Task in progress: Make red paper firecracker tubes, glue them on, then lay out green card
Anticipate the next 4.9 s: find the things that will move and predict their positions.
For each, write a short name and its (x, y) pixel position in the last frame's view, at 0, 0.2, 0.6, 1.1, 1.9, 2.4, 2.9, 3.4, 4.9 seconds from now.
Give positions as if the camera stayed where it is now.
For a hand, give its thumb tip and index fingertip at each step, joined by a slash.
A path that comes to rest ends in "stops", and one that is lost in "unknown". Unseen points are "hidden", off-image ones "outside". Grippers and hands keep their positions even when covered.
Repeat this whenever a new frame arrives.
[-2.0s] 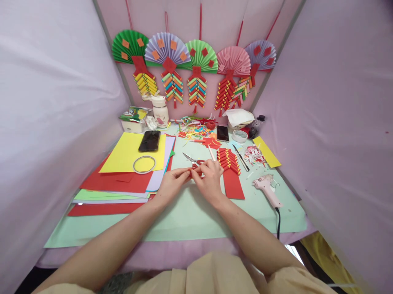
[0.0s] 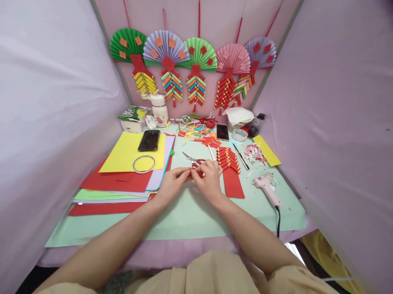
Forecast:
red paper piece with yellow trim (firecracker tube): (190, 173) (190, 173) (190, 175) (189, 173) (190, 174) (191, 174) (189, 181) (192, 176) (186, 180)
thin yellow paper strip: hidden hidden hidden hidden hidden hidden (198, 172) (206, 169) (204, 168)
left hand: (192, 171)/(194, 169) (192, 171)/(195, 170) (189, 171)/(192, 170) (184, 165)/(186, 167) (186, 166)/(188, 167) (187, 166)/(189, 168) (190, 172)/(188, 164) (185, 169)/(185, 163) (190, 172)/(189, 174)
right hand: (193, 170)/(195, 175) (193, 170)/(195, 175) (191, 171)/(193, 175) (199, 168)/(198, 171) (200, 167)/(200, 171) (199, 166)/(203, 169) (194, 171)/(199, 171) (199, 168)/(204, 167) (201, 165)/(197, 167)

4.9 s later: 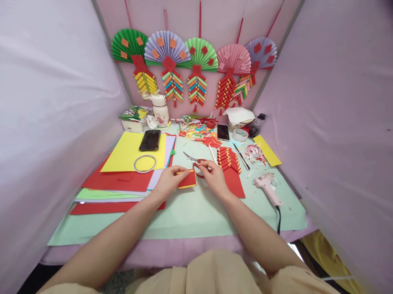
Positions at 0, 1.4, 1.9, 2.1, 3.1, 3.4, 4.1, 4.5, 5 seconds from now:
red paper piece with yellow trim (firecracker tube): (187, 180) (192, 176) (187, 165) (192, 163) (188, 177) (188, 179) (186, 175) (186, 205) (186, 210)
thin yellow paper strip: (204, 168) hidden hidden hidden hidden hidden hidden (195, 153) (195, 153)
left hand: (191, 171)/(190, 173) (187, 168)/(187, 171) (180, 161)/(178, 163) (183, 162)/(181, 164) (191, 175)/(189, 174) (190, 179)/(189, 176) (185, 167)/(182, 166) (192, 196)/(193, 195) (190, 201)/(193, 200)
right hand: (202, 165)/(198, 166) (200, 168)/(199, 164) (196, 169)/(197, 166) (196, 170)/(197, 166) (208, 165)/(203, 165) (205, 164)/(203, 164) (195, 174)/(195, 175) (205, 158)/(205, 157) (200, 141)/(198, 140)

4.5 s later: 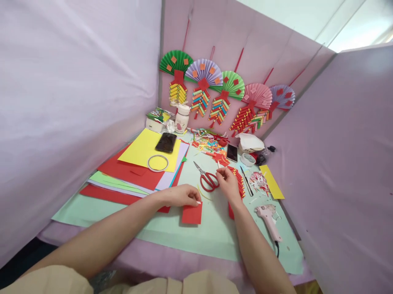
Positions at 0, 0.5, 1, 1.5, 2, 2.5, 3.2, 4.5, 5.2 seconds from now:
red paper piece with yellow trim (firecracker tube): (192, 213) (189, 219) (198, 211) (211, 185) (198, 187) (202, 185) stops
red pen with clear cap: hidden (212, 150) (213, 167) (221, 172) (202, 187) (206, 186) (205, 186) hidden hidden
left hand: (200, 206)/(201, 205) (195, 210)/(198, 210) (201, 204)/(202, 201) (212, 180)/(211, 179) (206, 177)/(206, 181) (203, 184)/(209, 179) (206, 185)/(211, 177) (201, 184)/(201, 190) (200, 182)/(199, 186)
right hand: (217, 172)/(216, 171) (211, 154)/(210, 153) (212, 168)/(213, 169) (220, 176)/(220, 177) (209, 188)/(206, 186) stops

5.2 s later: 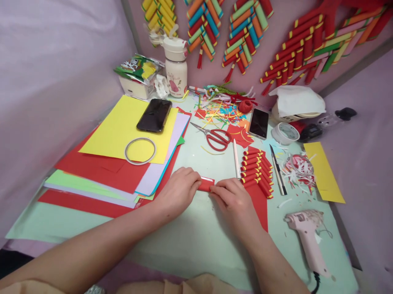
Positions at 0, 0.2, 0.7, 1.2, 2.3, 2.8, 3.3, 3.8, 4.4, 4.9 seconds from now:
left hand: (199, 181)/(200, 186) (197, 178)/(197, 180) (196, 186)/(196, 183) (194, 188)/(194, 189) (193, 192)/(201, 184) (198, 190)/(210, 170) (202, 193)/(211, 179) (204, 190)/(209, 180) (202, 188)/(205, 185) (195, 189)/(204, 178)
right hand: (214, 192)/(209, 190) (215, 189)/(209, 190) (214, 189)/(210, 186) (214, 190)/(210, 192) (214, 192)/(211, 192) (214, 191)/(212, 193) (213, 196)/(213, 187) (213, 192)/(211, 192) (214, 187)/(208, 182) (213, 190)/(207, 183)

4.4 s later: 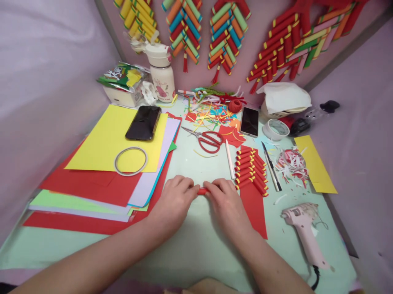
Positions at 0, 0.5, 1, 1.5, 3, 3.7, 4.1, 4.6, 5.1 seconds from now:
red paper piece with yellow trim (firecracker tube): (201, 192) (200, 189) (200, 185) (199, 183) (174, 157) (192, 176) (194, 178) (195, 183) (196, 193)
red pen with clear cap: hidden hidden hidden hidden (204, 174) (204, 189) (206, 190) (197, 183) (188, 176)
left hand: (196, 194)/(200, 190) (189, 196)/(198, 183) (189, 186)/(200, 174) (189, 183)/(200, 172) (176, 153)/(176, 153) (202, 181)/(203, 176) (204, 184)/(206, 178) (201, 178)/(202, 175) (202, 188)/(206, 190)
right hand: (208, 192)/(202, 187) (208, 195)/(201, 188) (208, 194)/(202, 177) (204, 184)/(202, 184) (209, 183)/(211, 186) (201, 190)/(195, 185) (202, 188)/(195, 186) (192, 200)/(205, 172) (194, 207)/(203, 168)

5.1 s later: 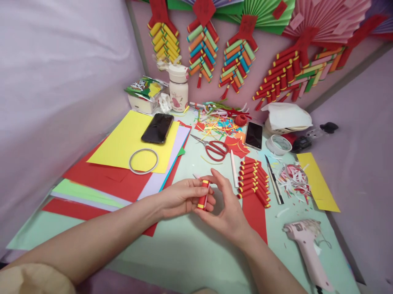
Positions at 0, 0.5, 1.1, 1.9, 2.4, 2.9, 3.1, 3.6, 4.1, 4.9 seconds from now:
right hand: (200, 208)/(212, 171) (199, 209)/(212, 171) (199, 208)/(214, 172) (214, 189)/(211, 185) (212, 189)/(210, 186) stops

